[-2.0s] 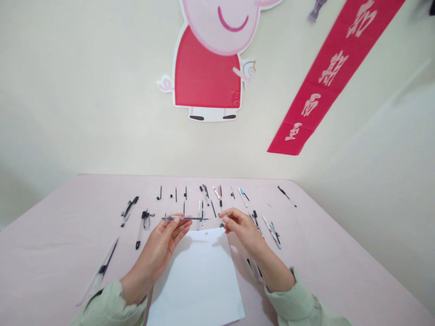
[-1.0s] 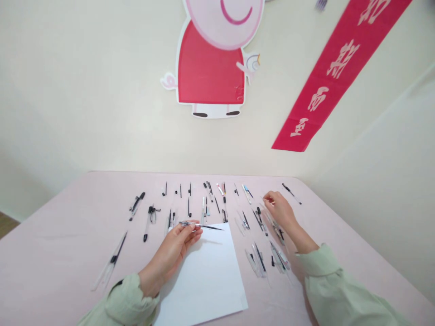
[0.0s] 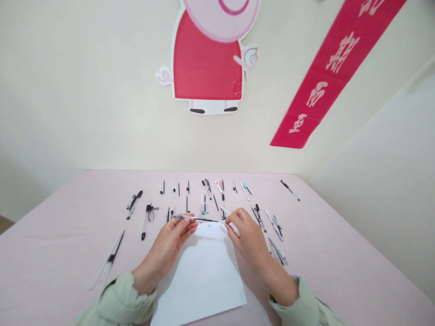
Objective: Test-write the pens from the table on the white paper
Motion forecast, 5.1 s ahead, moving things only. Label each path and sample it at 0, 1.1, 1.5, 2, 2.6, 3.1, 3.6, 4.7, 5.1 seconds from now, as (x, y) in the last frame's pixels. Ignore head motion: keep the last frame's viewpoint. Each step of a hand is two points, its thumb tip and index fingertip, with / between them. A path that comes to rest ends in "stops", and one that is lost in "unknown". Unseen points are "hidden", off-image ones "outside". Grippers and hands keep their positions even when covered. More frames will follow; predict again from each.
clear pen barrel section: (225, 215) (228, 214) (229, 211) (227, 211) (219, 214) (217, 220) (216, 221) (213, 225) (212, 225)
right hand: (229, 225)/(225, 227) (231, 211)/(225, 213) (233, 210)/(225, 200) (232, 213)/(227, 211) (225, 217)/(218, 213) (218, 222)/(216, 220) (218, 225)/(215, 225) (219, 221)/(219, 234) (218, 223)/(220, 238)

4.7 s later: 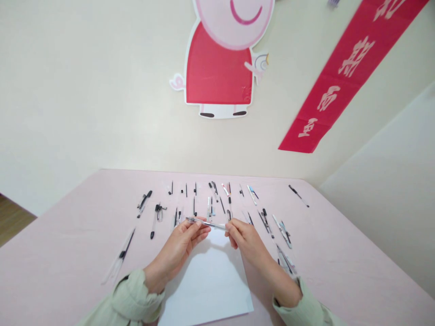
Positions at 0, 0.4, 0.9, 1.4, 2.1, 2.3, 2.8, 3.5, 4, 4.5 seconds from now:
clear retractable pen: (207, 224) (207, 223) (207, 224) (208, 223) (221, 239) (244, 235) (256, 227) (244, 241) (236, 240) (240, 241)
left hand: (203, 221)/(205, 220) (203, 220)/(205, 220) (203, 220)/(205, 221) (203, 220)/(206, 220) (222, 243)/(225, 256) (216, 237)/(217, 247) (214, 238)/(216, 250) (215, 240)/(217, 251) (221, 251)/(222, 260) (225, 273)/(225, 264)
right hand: (226, 224)/(227, 237) (226, 225)/(228, 241) (224, 228)/(228, 241) (224, 225)/(227, 243) (228, 220)/(218, 228) (249, 204)/(243, 214) (261, 202)/(262, 218) (248, 208)/(247, 229) (244, 209)/(240, 224) (247, 211)/(246, 229)

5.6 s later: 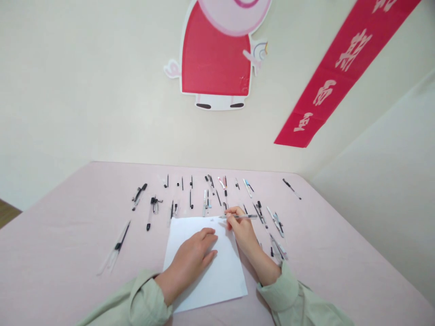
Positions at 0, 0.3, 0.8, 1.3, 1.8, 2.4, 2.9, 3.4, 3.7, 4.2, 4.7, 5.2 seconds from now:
left hand: (212, 251)/(218, 241) (215, 256)/(220, 237) stops

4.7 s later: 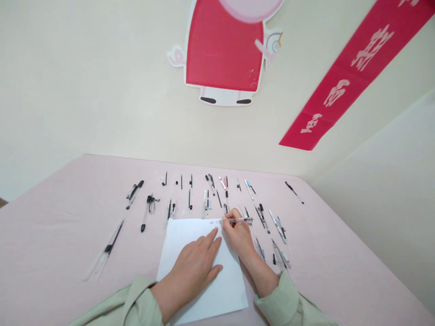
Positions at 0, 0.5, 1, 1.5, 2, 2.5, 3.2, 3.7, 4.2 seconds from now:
clear retractable pen: (237, 220) (237, 220) (237, 220) (238, 219) (237, 219) (238, 220) (245, 219) (230, 226) (233, 238)
left hand: (215, 266)/(220, 241) (216, 265)/(220, 241) (216, 265)/(220, 240) (216, 265)/(220, 241) (216, 265)/(220, 241) (216, 264)/(220, 241) (215, 254)/(219, 238) (216, 240)/(214, 246) (218, 254)/(217, 255)
right hand: (225, 218)/(226, 222) (225, 218)/(225, 222) (226, 218)/(225, 222) (226, 218)/(226, 222) (227, 219)/(227, 223) (227, 219)/(227, 223) (231, 213)/(232, 222) (221, 221)/(217, 229) (243, 209)/(236, 210)

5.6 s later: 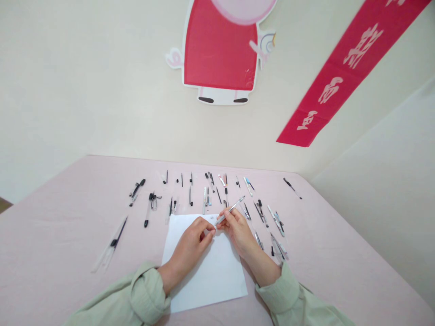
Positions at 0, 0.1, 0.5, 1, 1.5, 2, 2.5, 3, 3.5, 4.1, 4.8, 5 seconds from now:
clear retractable pen: (230, 210) (228, 212) (236, 200) (295, 197) (291, 186) (288, 183) (288, 187) stops
blue ink refill: (251, 186) (251, 186) (251, 186) (251, 186) (251, 186) (251, 186) (252, 185) (257, 176) (254, 178) (212, 207) (218, 196) (214, 210)
left hand: (214, 231)/(215, 235) (214, 230)/(215, 235) (216, 230)/(213, 242) (216, 233)/(212, 245) (215, 233)/(210, 244) (216, 232)/(210, 244) (215, 233)/(210, 245) (215, 233)/(210, 244) (215, 233)/(212, 245) (213, 221)/(213, 226) (201, 210)/(200, 216) (197, 207)/(196, 213)
right hand: (225, 211)/(222, 216) (223, 212)/(220, 217) (223, 214)/(220, 214) (298, 203)/(296, 203) (292, 191)/(293, 192) (286, 186)/(288, 186) (254, 190)/(256, 189) (256, 183)/(253, 183) (253, 185)/(251, 185) (213, 224)/(212, 225) (226, 216)/(218, 206) (223, 219)/(216, 210)

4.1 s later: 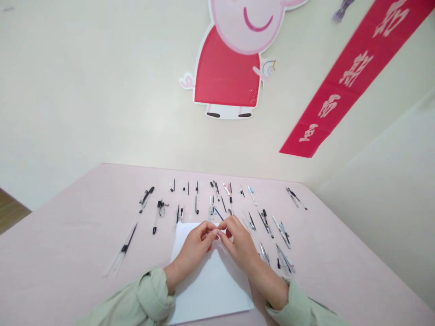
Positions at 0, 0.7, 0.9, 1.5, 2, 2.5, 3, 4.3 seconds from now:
blue ink refill: (219, 215) (226, 204) (221, 218) (220, 222) stops
left hand: (220, 229)/(219, 234) (208, 218)/(207, 224) (205, 215)/(204, 221) (204, 215)/(204, 220) (205, 216)/(205, 221) (208, 219)/(207, 222) (209, 219)/(209, 220) (212, 220)/(212, 221)
right hand: (220, 232)/(219, 233) (233, 225)/(225, 215) (230, 228)/(222, 219) (229, 229)/(220, 225) (229, 230)/(219, 226) (228, 230)/(219, 228) (227, 231)/(222, 227) (225, 227)/(219, 233)

